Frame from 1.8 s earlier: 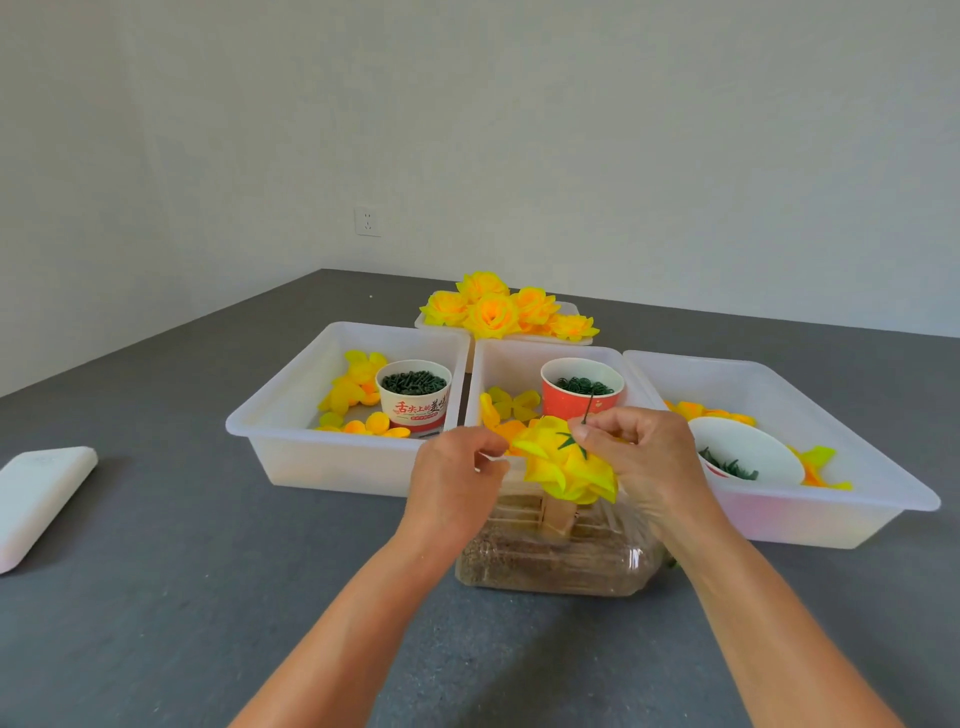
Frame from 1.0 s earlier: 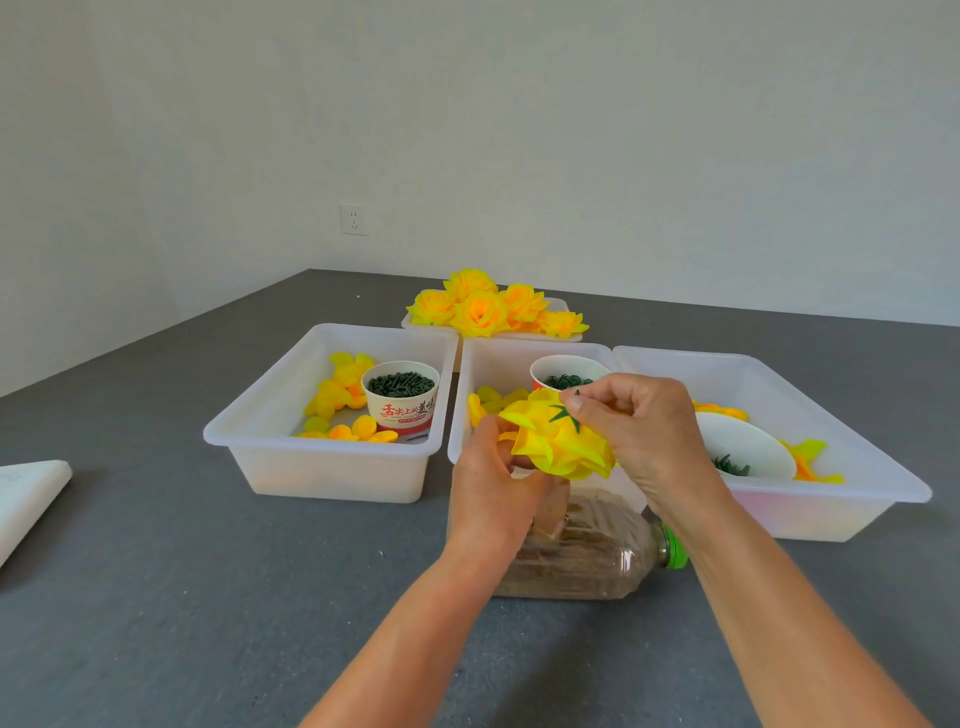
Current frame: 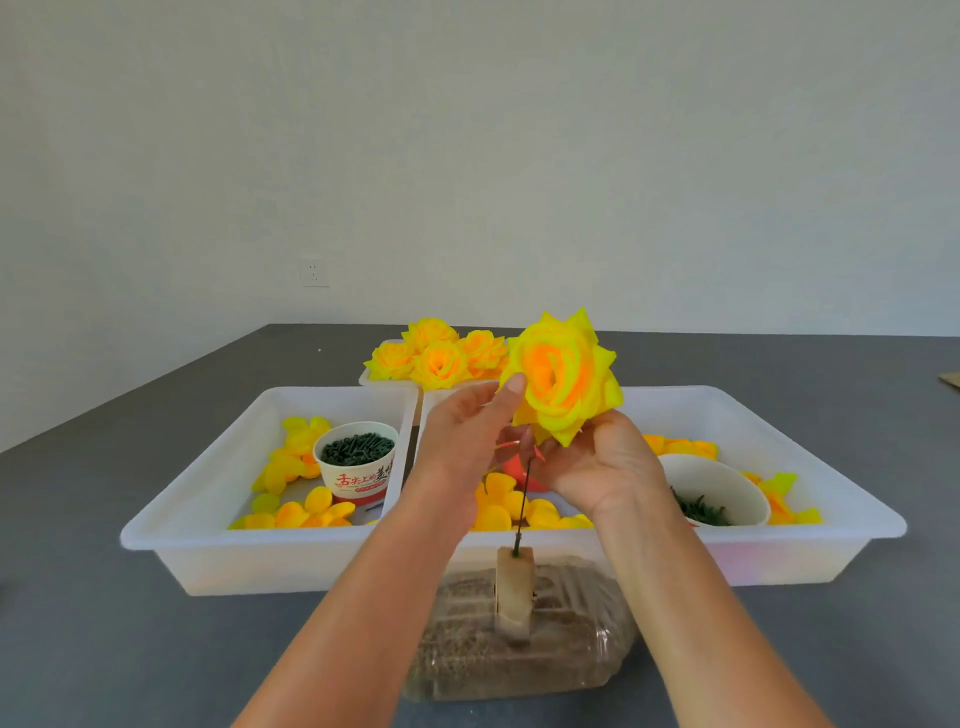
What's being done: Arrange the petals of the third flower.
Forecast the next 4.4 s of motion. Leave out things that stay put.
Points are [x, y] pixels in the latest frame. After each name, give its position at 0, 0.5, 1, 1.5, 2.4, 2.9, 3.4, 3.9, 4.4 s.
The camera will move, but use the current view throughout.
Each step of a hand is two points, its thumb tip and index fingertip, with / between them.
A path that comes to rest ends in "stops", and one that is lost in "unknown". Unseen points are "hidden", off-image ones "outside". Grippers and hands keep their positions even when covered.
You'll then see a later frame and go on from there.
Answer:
yellow fabric rose: [559, 377] [514, 377] [509, 367] [477, 366] [501, 364] [501, 373] [500, 379] [486, 391] [492, 384]
left hand: [522, 378]/[524, 387] [490, 362]/[495, 364] [468, 334]/[483, 355] [449, 359]/[455, 343] [456, 353]/[470, 360] [464, 371]/[473, 373] [474, 391]/[471, 386] [462, 394]/[460, 388] [456, 379]/[456, 389]
right hand: [548, 393]/[544, 389] [523, 391]/[526, 386] [510, 390]/[507, 395] [471, 388]/[472, 387] [495, 389]/[486, 383] [494, 395]/[495, 387] [505, 395]/[501, 396] [491, 408]/[484, 388] [495, 406]/[488, 399]

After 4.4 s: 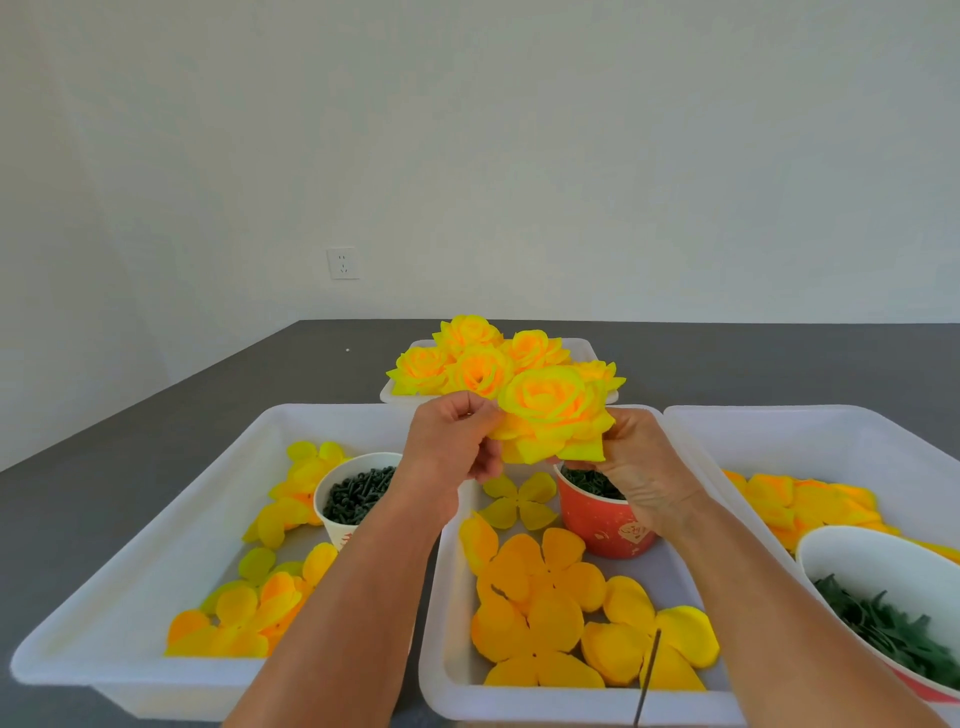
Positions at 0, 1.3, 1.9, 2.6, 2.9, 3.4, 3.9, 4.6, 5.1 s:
yellow fabric rose: [552, 414] [550, 428] [570, 400] [560, 416] [552, 418] [559, 422] [549, 424] [555, 403] [559, 403]
left hand: [500, 407]/[501, 423] [496, 423]/[494, 432] [496, 384]/[504, 392] [513, 412]/[518, 417] [508, 414]/[512, 420] [512, 413]/[528, 408] [520, 397]/[516, 417] [558, 427]/[541, 405] [514, 416]/[539, 396]
right hand: [556, 444]/[547, 434] [562, 446]/[555, 443] [570, 432]/[567, 412] [561, 432]/[557, 426] [554, 445]/[551, 444] [547, 450]/[549, 441] [539, 455]/[538, 442] [548, 436]/[547, 435] [549, 436]/[549, 436]

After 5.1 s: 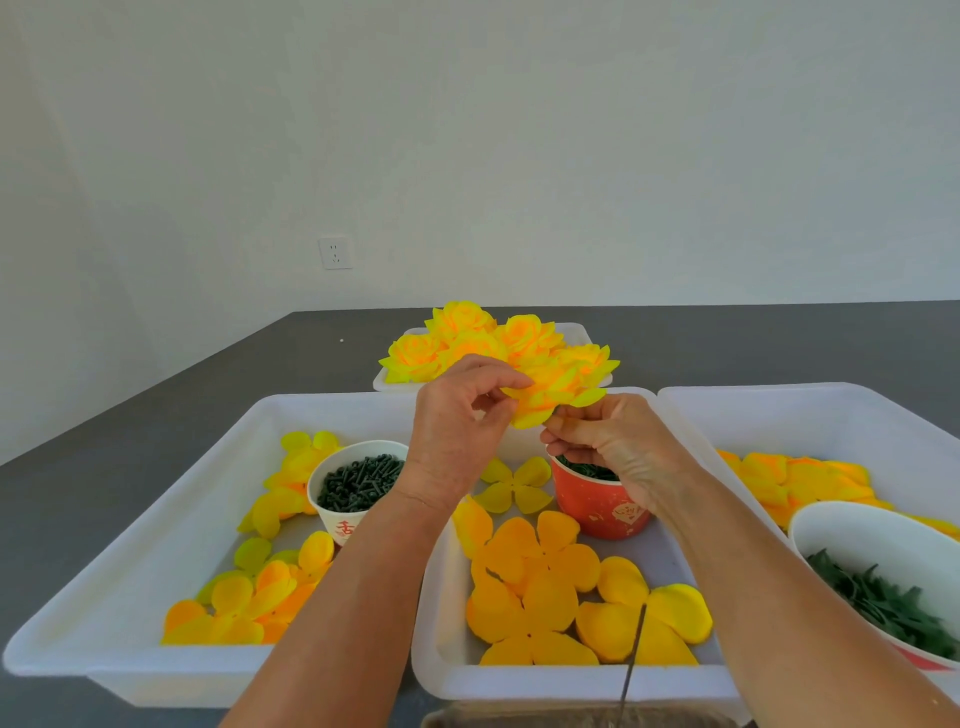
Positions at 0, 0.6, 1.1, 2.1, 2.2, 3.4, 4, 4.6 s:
yellow fabric rose: [550, 386] [551, 386] [559, 382] [561, 379] [554, 385] [563, 380] [545, 398] [540, 408]
left hand: [506, 399]/[529, 379] [511, 374]/[519, 377] [520, 387]/[526, 381] [511, 388]/[526, 408] [510, 397]/[516, 405] [504, 370]/[509, 368] [509, 420]/[506, 415] [495, 407]/[507, 400]
right hand: [541, 419]/[542, 419] [540, 421]/[540, 419] [542, 419]/[544, 413] [563, 396]/[565, 413] [558, 402]/[577, 418] [579, 400]/[573, 406] [558, 413]/[558, 416] [550, 421]/[541, 409]

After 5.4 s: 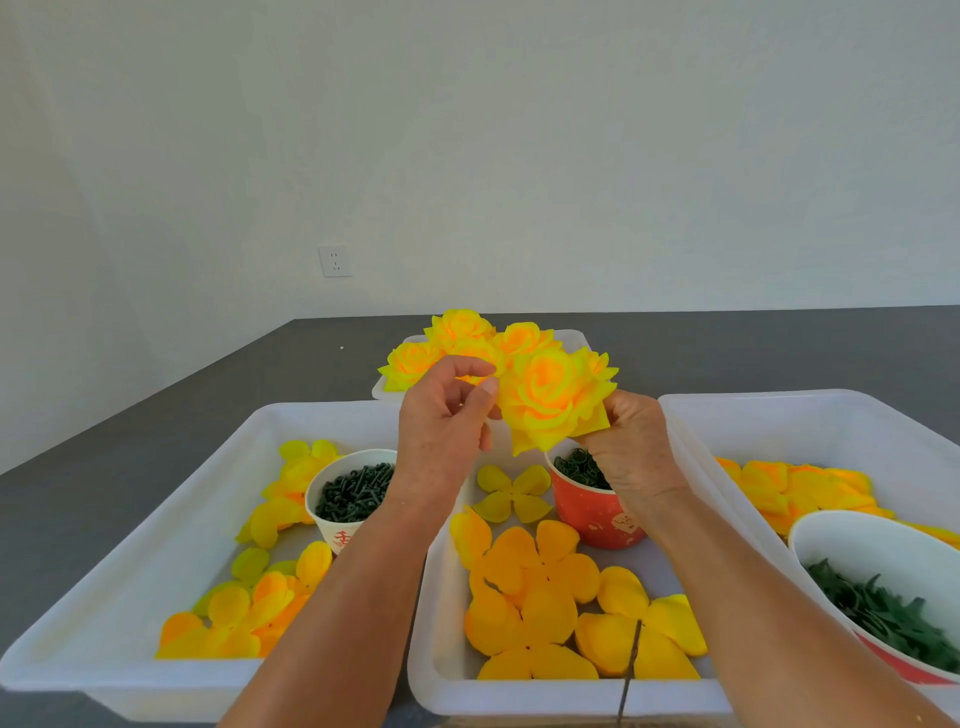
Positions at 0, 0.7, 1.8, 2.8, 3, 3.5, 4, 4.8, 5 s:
left hand: [487, 376]/[496, 375] [505, 391]/[506, 410] [544, 418]/[533, 403] [535, 398]/[535, 392] [518, 397]/[510, 367] [493, 385]/[506, 356] [523, 387]/[515, 423] [498, 413]/[502, 413] [500, 392]/[504, 404]
right hand: [556, 415]/[564, 426] [551, 415]/[548, 401] [529, 424]/[535, 419] [527, 433]/[528, 424] [532, 427]/[533, 423] [534, 423]/[537, 428] [553, 402]/[557, 390] [559, 412]/[552, 417] [561, 408]/[555, 410]

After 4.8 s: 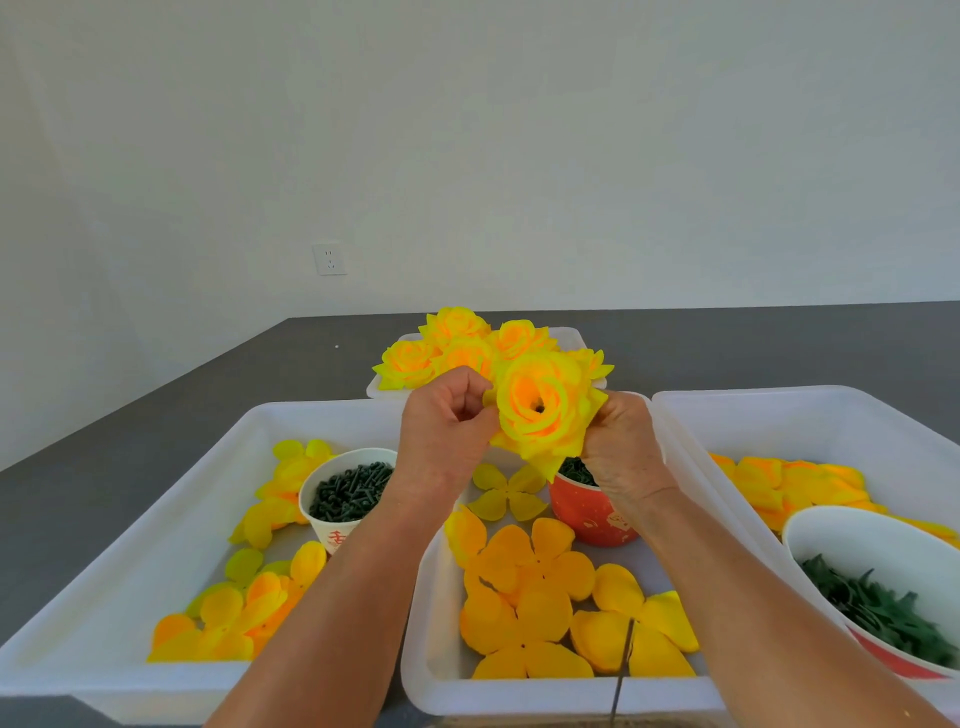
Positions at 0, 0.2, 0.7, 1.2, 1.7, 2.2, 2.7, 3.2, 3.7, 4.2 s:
yellow fabric rose: [545, 408] [550, 401] [533, 412] [530, 423] [537, 394] [512, 409] [514, 417] [561, 321] [560, 355] [558, 361]
left hand: [493, 411]/[496, 411] [495, 390]/[499, 402] [494, 367]/[492, 399] [489, 391]/[492, 392] [454, 349]/[471, 366] [476, 386]/[474, 378] [472, 387]/[479, 395] [530, 313]/[511, 310] [537, 351]/[528, 355] [526, 364]/[517, 366]
right hand: [554, 410]/[547, 415] [556, 406]/[550, 408] [553, 411]/[543, 418] [542, 424]/[534, 427] [540, 421]/[538, 400] [520, 437]/[512, 417] [546, 404]/[546, 395] [591, 314]/[593, 304] [578, 344]/[585, 347] [591, 348]/[592, 367]

